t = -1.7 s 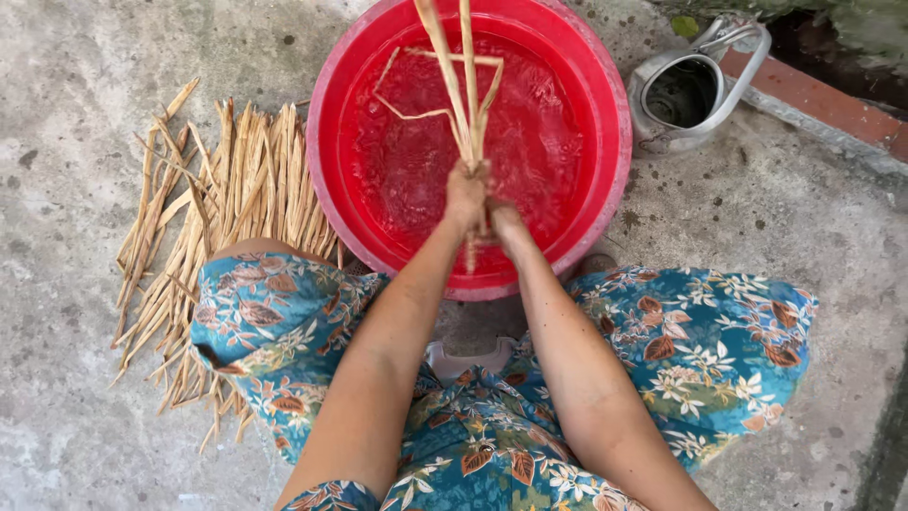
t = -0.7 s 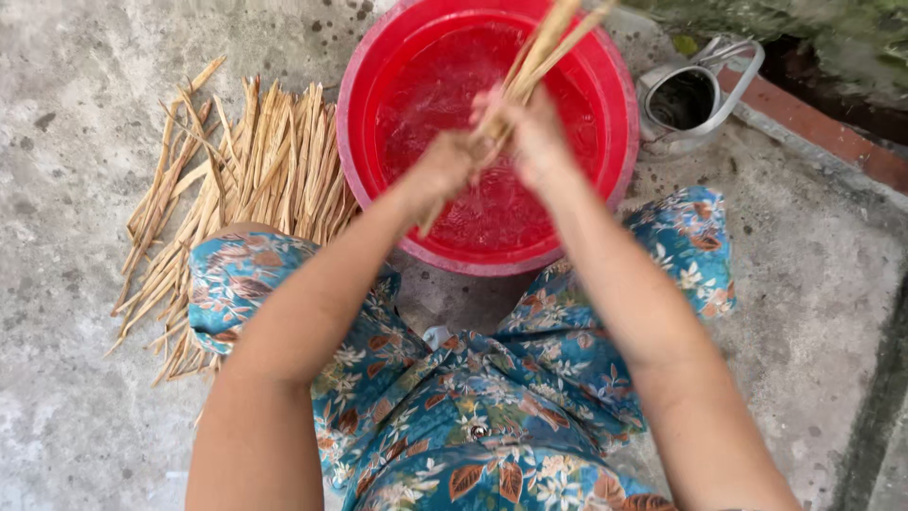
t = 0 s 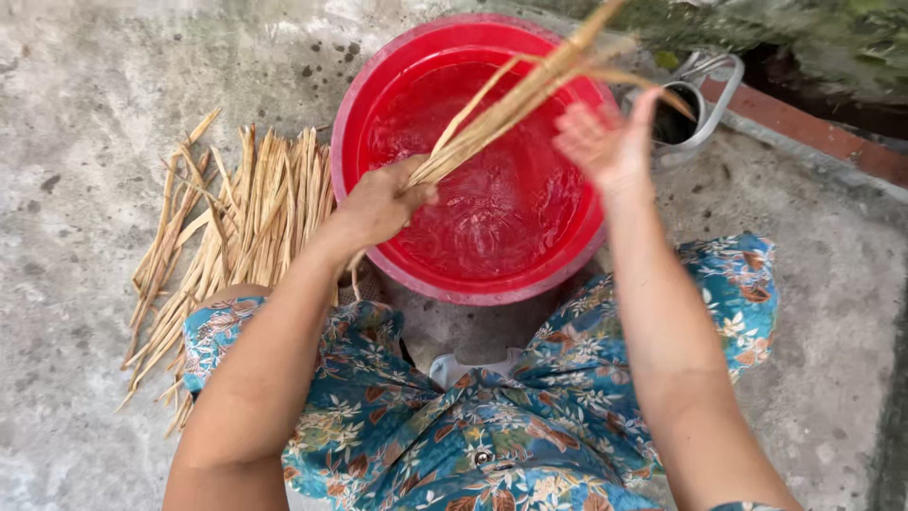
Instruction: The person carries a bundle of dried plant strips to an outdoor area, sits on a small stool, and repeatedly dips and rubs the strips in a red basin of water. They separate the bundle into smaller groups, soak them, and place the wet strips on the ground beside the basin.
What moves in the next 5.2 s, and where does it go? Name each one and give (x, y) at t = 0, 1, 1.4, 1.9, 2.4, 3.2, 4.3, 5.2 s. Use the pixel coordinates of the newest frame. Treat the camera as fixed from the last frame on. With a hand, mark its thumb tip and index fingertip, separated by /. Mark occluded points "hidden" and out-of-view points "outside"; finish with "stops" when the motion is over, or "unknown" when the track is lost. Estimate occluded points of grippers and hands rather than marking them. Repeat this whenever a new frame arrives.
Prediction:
small bundle of dried plant strips: (482, 131) (430, 100) (473, 130) (589, 164) (553, 134) (533, 133) (565, 176) (573, 165)
left hand: (441, 187)/(446, 175) (449, 95)/(452, 75) (498, 165)/(505, 182) (528, 279)/(510, 275) (516, 199)/(505, 130) (524, 159)/(525, 156) (549, 219)/(521, 231) (551, 197)/(541, 222)
right hand: (653, 87)/(599, 103) (518, 159)/(461, 167) (517, 146)/(486, 146) (607, 95)/(594, 105) (586, 82)/(564, 96) (675, 74)/(635, 60) (605, 96)/(588, 101) (692, 56)/(654, 54)

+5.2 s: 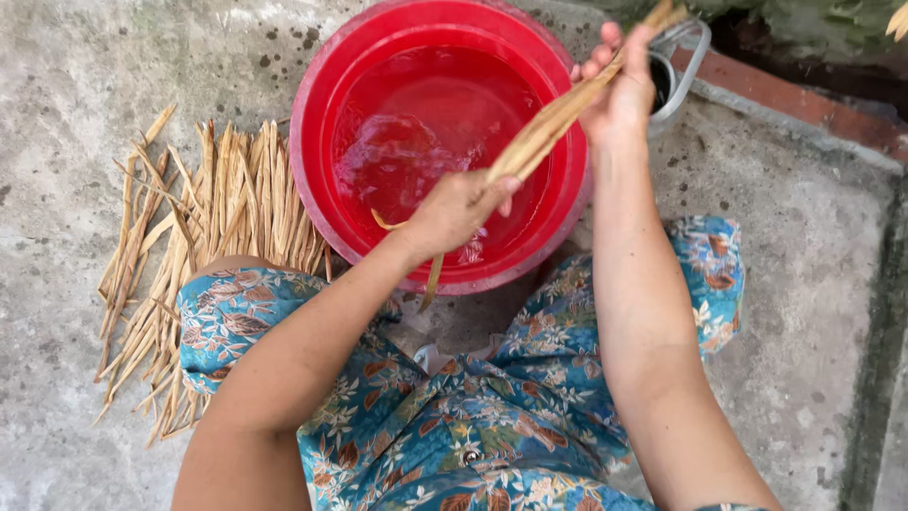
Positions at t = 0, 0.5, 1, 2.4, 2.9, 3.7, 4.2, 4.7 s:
small bundle of dried plant strips: (532, 142) (418, 126) (478, 125) (443, 133) (454, 136) (496, 164) (467, 156) (467, 165)
left hand: (509, 177)/(503, 203) (393, 22)/(417, 49) (424, 159)/(387, 152) (431, 156)/(461, 167) (461, 181)/(465, 186) (478, 216)/(478, 218) (454, 150)/(481, 163) (468, 157)/(475, 165)
right hand: (648, 21)/(609, 21) (413, 192)/(406, 193) (487, 188)/(494, 184) (435, 150)/(445, 147) (451, 162)/(456, 157) (477, 154)/(476, 158) (457, 125)/(453, 143) (462, 145)/(473, 133)

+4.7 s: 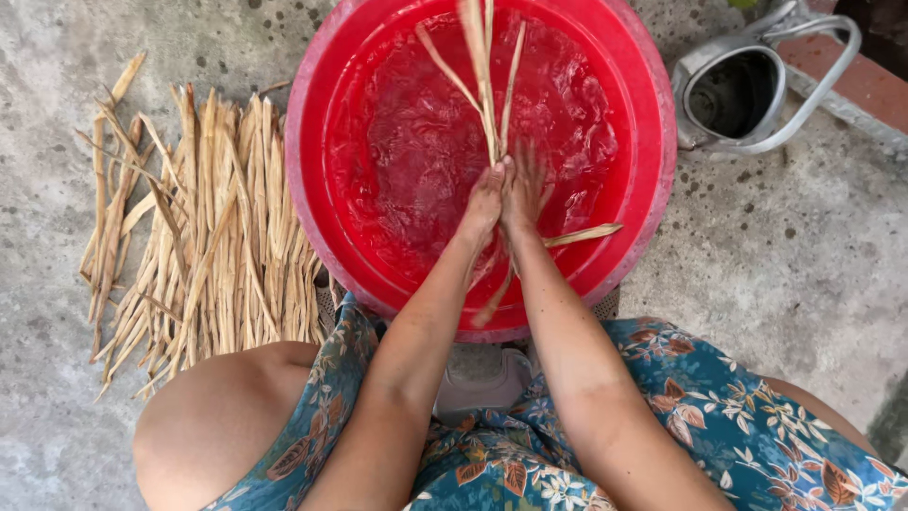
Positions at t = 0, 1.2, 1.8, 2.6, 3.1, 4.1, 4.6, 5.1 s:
small bundle of dried plant strips: (498, 163) (479, 161) (496, 224) (508, 253) (486, 104) (496, 125) (481, 140) (473, 149)
left hand: (500, 155)/(507, 158) (473, 132)/(503, 130) (502, 194)/(507, 182) (505, 155)/(522, 164) (401, 79)/(386, 67) (459, 167)/(434, 158) (486, 188)/(479, 183) (489, 181)/(477, 191)
right hand: (496, 145)/(510, 125) (471, 138)/(465, 119) (498, 140)/(488, 154) (510, 130)/(498, 135) (558, 125)/(561, 125) (493, 166)/(491, 171) (474, 208)/(472, 195) (460, 229)/(453, 220)

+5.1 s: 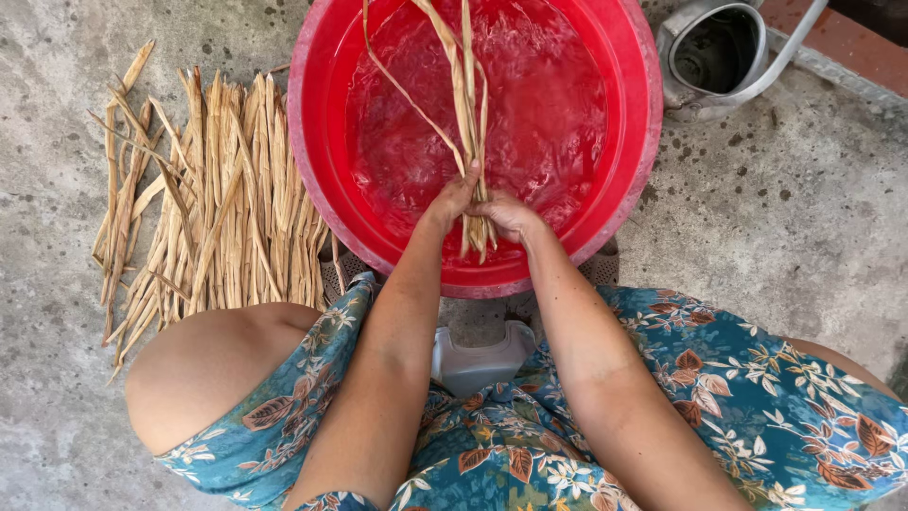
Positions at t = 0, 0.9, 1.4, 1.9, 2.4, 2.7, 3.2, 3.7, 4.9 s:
small bundle of dried plant strips: (468, 121) (461, 96) (517, 94) (458, 99) (472, 108) (468, 105) (448, 132) (519, 86) (890, 259)
left hand: (485, 152)/(474, 168) (471, 143)/(497, 148) (504, 165)/(509, 194) (472, 127)/(497, 145) (468, 130)/(501, 141) (501, 117)/(495, 110) (476, 152)/(476, 152) (388, 1)/(410, 8) (369, 5)/outside
right hand: (456, 201)/(449, 193) (476, 141)/(476, 126) (491, 151)/(495, 141) (450, 120)/(445, 112) (472, 127)/(473, 112) (506, 111)/(503, 104) (472, 210)/(469, 220) (669, 153)/(671, 151) (813, 264)/(790, 263)

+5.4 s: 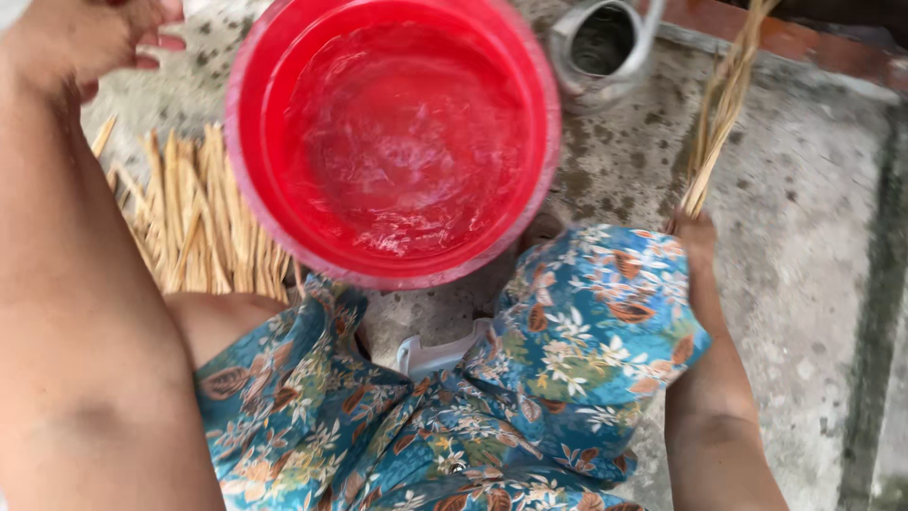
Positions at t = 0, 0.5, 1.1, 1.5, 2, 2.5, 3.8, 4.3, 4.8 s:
small bundle of dried plant strips: (721, 114) (637, 136) stops
small bundle of dried plant strips: hidden hidden hidden (197, 240) (225, 229) (203, 221) (373, 121) (358, 117) (359, 111)
left hand: (168, 16)/outside (89, 163)/(82, 154) (256, 252)/(204, 239) (211, 251)/(197, 250) (249, 260)/(232, 255) (216, 243)/(211, 253) (366, 166)/(369, 184) (369, 156)/(395, 163) (350, 129)/(394, 131)
right hand: (674, 202)/(671, 202) (633, 198)/(636, 195) (618, 63)/(607, 28) (476, 166)/(466, 132) (499, 140)/(486, 112) (526, 147)/(515, 120) (397, 158)/(416, 139) (363, 160)/(367, 150) (365, 140)/(366, 112)

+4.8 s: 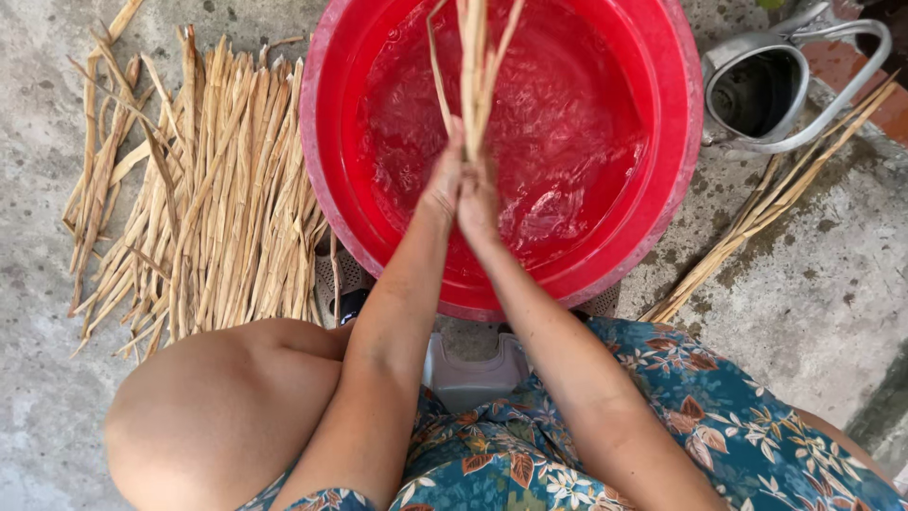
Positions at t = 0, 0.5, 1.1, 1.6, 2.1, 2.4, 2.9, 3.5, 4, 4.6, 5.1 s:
small bundle of dried plant strips: (472, 92) (501, 85) (482, 104) (523, 116) (496, 106) (463, 107) (527, 157) (458, 132) (474, 160) (514, 202) (468, 181)
left hand: (453, 107)/(496, 117) (479, 116)/(505, 120) (493, 170)/(494, 160) (480, 123)/(486, 141) (482, 118)/(511, 117) (469, 123)/(497, 122) (519, 187)/(514, 184) (465, 114)/(488, 121) (472, 118)/(503, 120) (530, 196)/(514, 197) (460, 97)/(485, 99)
right hand: (476, 137)/(487, 103) (480, 132)/(474, 120) (539, 124)/(553, 121) (499, 126)/(491, 125) (479, 115)/(473, 100) (471, 123)/(479, 94) (527, 98)/(522, 106) (469, 110)/(487, 81) (478, 125)/(478, 98) (530, 124)/(520, 127) (477, 114)/(479, 92)

